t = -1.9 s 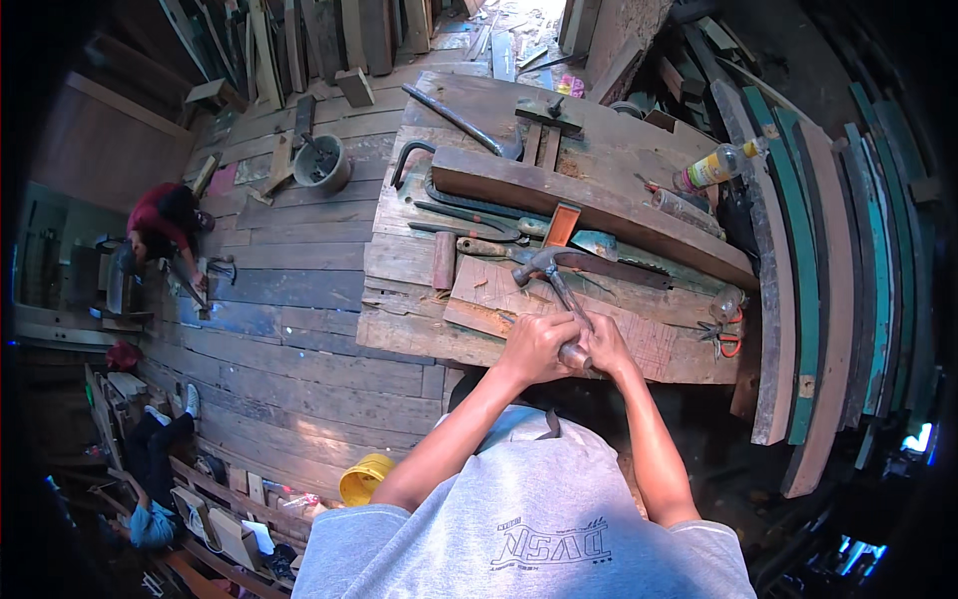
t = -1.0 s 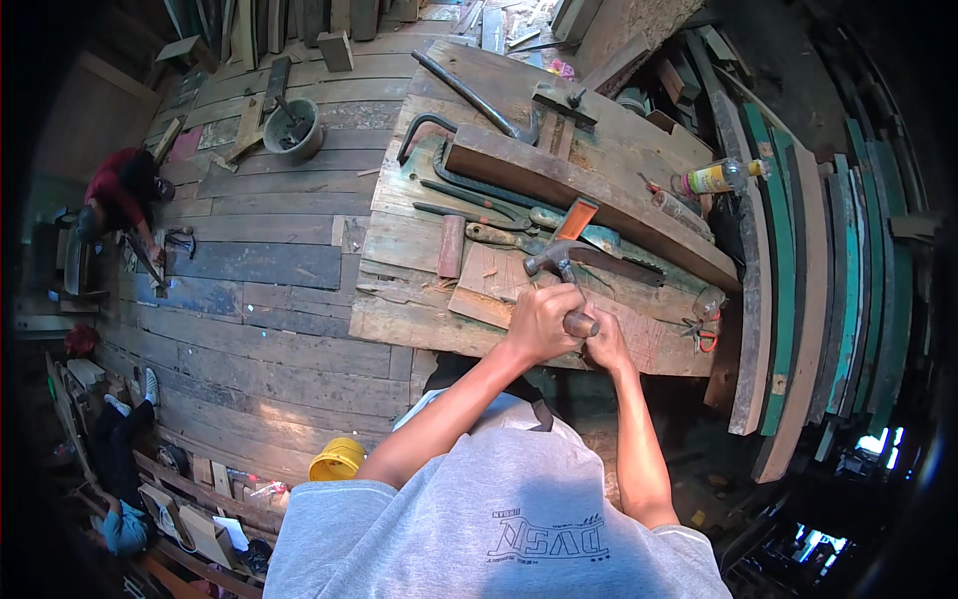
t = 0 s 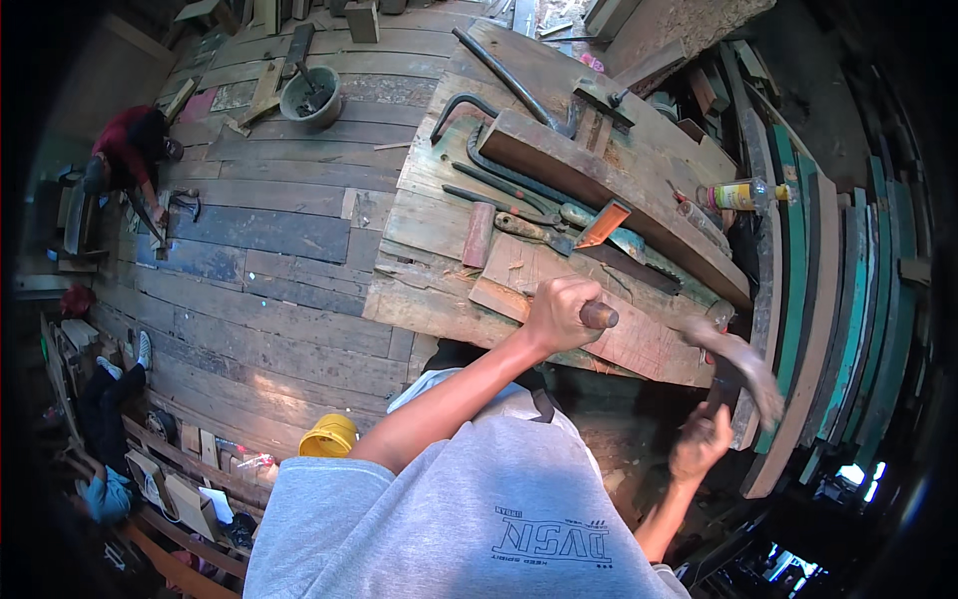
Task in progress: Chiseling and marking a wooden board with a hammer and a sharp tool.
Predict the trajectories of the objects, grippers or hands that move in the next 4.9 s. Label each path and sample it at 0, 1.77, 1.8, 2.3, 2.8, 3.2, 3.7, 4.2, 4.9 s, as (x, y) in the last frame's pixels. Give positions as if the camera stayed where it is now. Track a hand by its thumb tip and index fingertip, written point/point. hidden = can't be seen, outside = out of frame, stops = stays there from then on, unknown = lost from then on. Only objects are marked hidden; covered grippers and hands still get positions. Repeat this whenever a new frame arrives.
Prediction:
claw hammer: (723, 389) (783, 403) (781, 404) (791, 408) (702, 339) (603, 308) (575, 289) (573, 280) (568, 282)
wooden-handled chisel: (584, 311) (587, 306) (587, 306) (585, 305) (587, 302) (590, 297) (580, 306) (535, 354) (497, 320)
left hand: (614, 310)/(584, 309) (616, 305)/(584, 303) (616, 304)/(583, 302) (609, 304)/(584, 301) (603, 301)/(585, 298) (624, 292)/(599, 292) (616, 286)/(592, 299) (556, 354)/(544, 366) (514, 296)/(510, 317)
right hand: (703, 416)/(695, 417) (735, 425)/(708, 430) (741, 429)/(712, 431) (754, 430)/(724, 430) (689, 369)/(669, 393) (610, 319)/(600, 342) (575, 300)/(574, 316) (574, 302)/(571, 310) (568, 298)/(566, 310)

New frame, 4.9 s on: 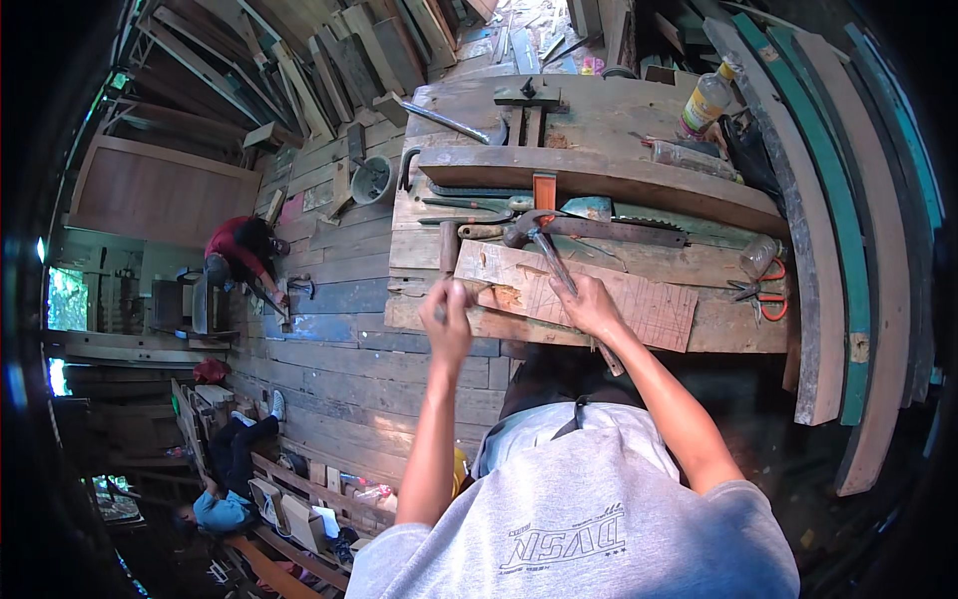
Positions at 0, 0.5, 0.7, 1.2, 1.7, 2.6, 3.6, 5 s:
claw hammer: (555, 267) (554, 266) (553, 267) (552, 265) (550, 269) (555, 269) (558, 270) (604, 275)
wooden-handled chisel: (449, 304) (448, 274) (434, 257) (447, 277) (491, 231) (513, 324) (422, 305) (509, 279)
left hand: (456, 282)/(465, 302) (467, 245)/(468, 273) (422, 217)/(433, 244) (455, 256)/(463, 283) (509, 178)/(502, 186) (555, 334)/(545, 329) (430, 293)/(418, 292) (529, 298)/(536, 276)
right hand: (554, 280)/(569, 294) (550, 281)/(566, 294) (549, 280)/(565, 292) (551, 284)/(563, 291) (547, 286)/(559, 294) (553, 288)/(564, 296) (557, 291)/(569, 301) (597, 305)/(605, 315)

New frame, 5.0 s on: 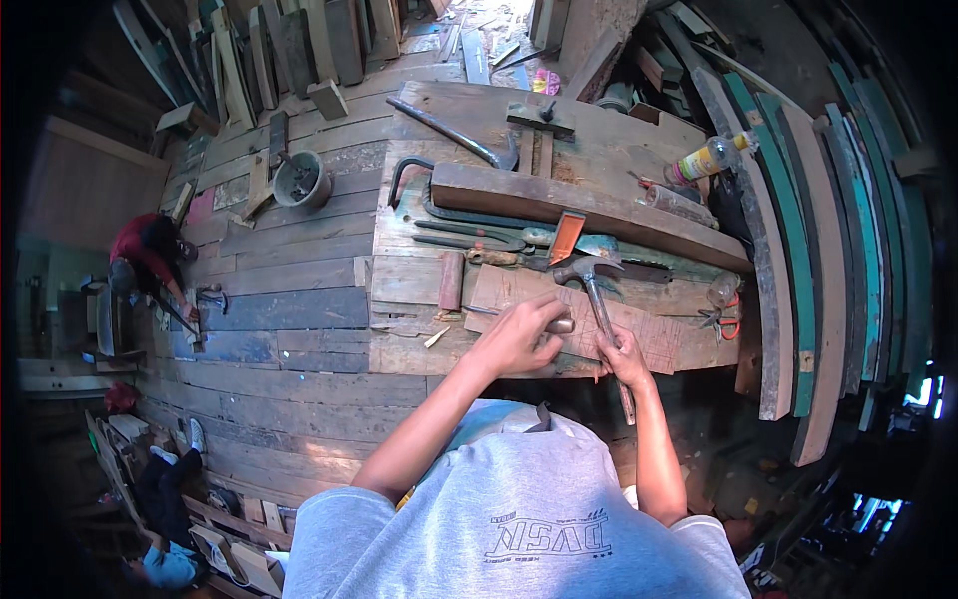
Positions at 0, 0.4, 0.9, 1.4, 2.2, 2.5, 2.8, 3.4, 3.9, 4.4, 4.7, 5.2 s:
claw hammer: (599, 307) (600, 307) (603, 311) (604, 310) (603, 312) (603, 310) (603, 311) (664, 290) (662, 332) (663, 331) (800, 351) (758, 326)
wooden-handled chisel: (531, 319) (563, 329) (567, 319) (557, 316) (549, 314) (553, 320) (551, 315) (550, 303) stops
left hand: (555, 338)/(562, 316) (587, 353)/(593, 325) (594, 321)/(579, 311) (586, 303)/(563, 312) (574, 292)/(556, 306) (578, 300)/(555, 315) (576, 298)/(558, 308) (568, 290)/(554, 295) (569, 291)/(555, 292) (567, 282)/(552, 286) (569, 288)/(554, 287) (567, 291)/(551, 288)
right hand: (594, 336)/(598, 344) (594, 336)/(592, 339) (595, 337)/(595, 344) (595, 334)/(597, 345) (594, 333)/(598, 346) (596, 334)/(598, 346) (596, 334)/(597, 345) (661, 319)/(648, 335) (655, 367)/(649, 374) (643, 371)/(650, 377) (770, 393)/(751, 379) (732, 371)/(714, 376)

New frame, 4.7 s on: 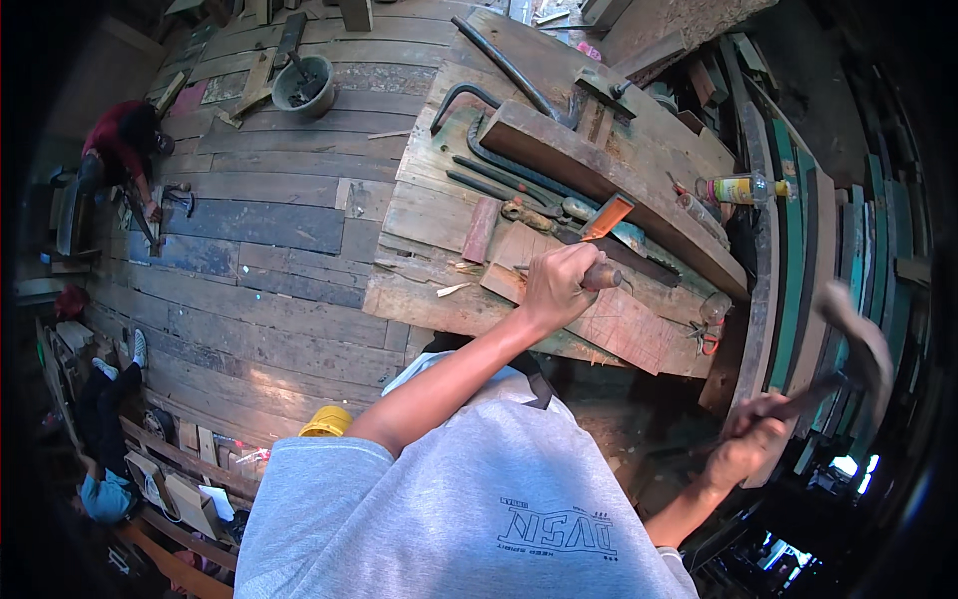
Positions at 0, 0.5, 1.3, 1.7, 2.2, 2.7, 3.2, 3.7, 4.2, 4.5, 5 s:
claw hammer: (808, 395) (768, 361) (814, 433) (793, 380) (772, 363) (698, 331) (643, 308) (606, 289) (600, 277) stops
wooden-handled chisel: (587, 276) (586, 278) (583, 276) (583, 275) (585, 277) (584, 274) (578, 273) (573, 258) (600, 252) (583, 235) (582, 212)
left hand: (606, 272)/(592, 267) (603, 274)/(589, 267) (592, 276)/(589, 266) (596, 274)/(589, 266) (595, 276)/(590, 265) (593, 276)/(588, 264) (599, 275)/(585, 265) (605, 269)/(589, 268) (618, 262)/(613, 268) (624, 215)/(594, 231) (628, 170)/(602, 183)
right hand: (781, 423)/(759, 406) (739, 393)/(718, 393) (793, 445)/(765, 415) (763, 402)/(737, 402) (744, 390)/(726, 392) (679, 366)/(663, 382) (644, 326)/(631, 348) (613, 303)/(610, 308) (595, 303)/(603, 289) (577, 314)/(606, 284) (578, 314)/(607, 285)

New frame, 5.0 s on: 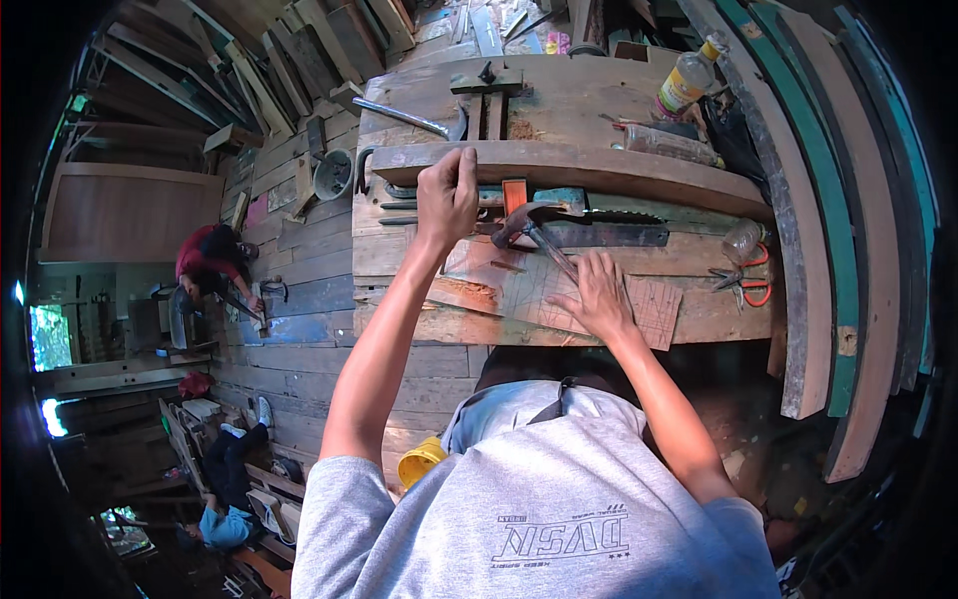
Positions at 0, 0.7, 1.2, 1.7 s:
wooden-handled chisel: (452, 207) (433, 240) (413, 323) (474, 257)
left hand: (472, 148)/(468, 172) (460, 207)/(449, 235) (382, 315)/(404, 339) (483, 223)/(479, 253)
right hand: (553, 300)/(578, 260) (551, 301)/(578, 261) (559, 288)/(579, 263) (571, 279)/(584, 279)

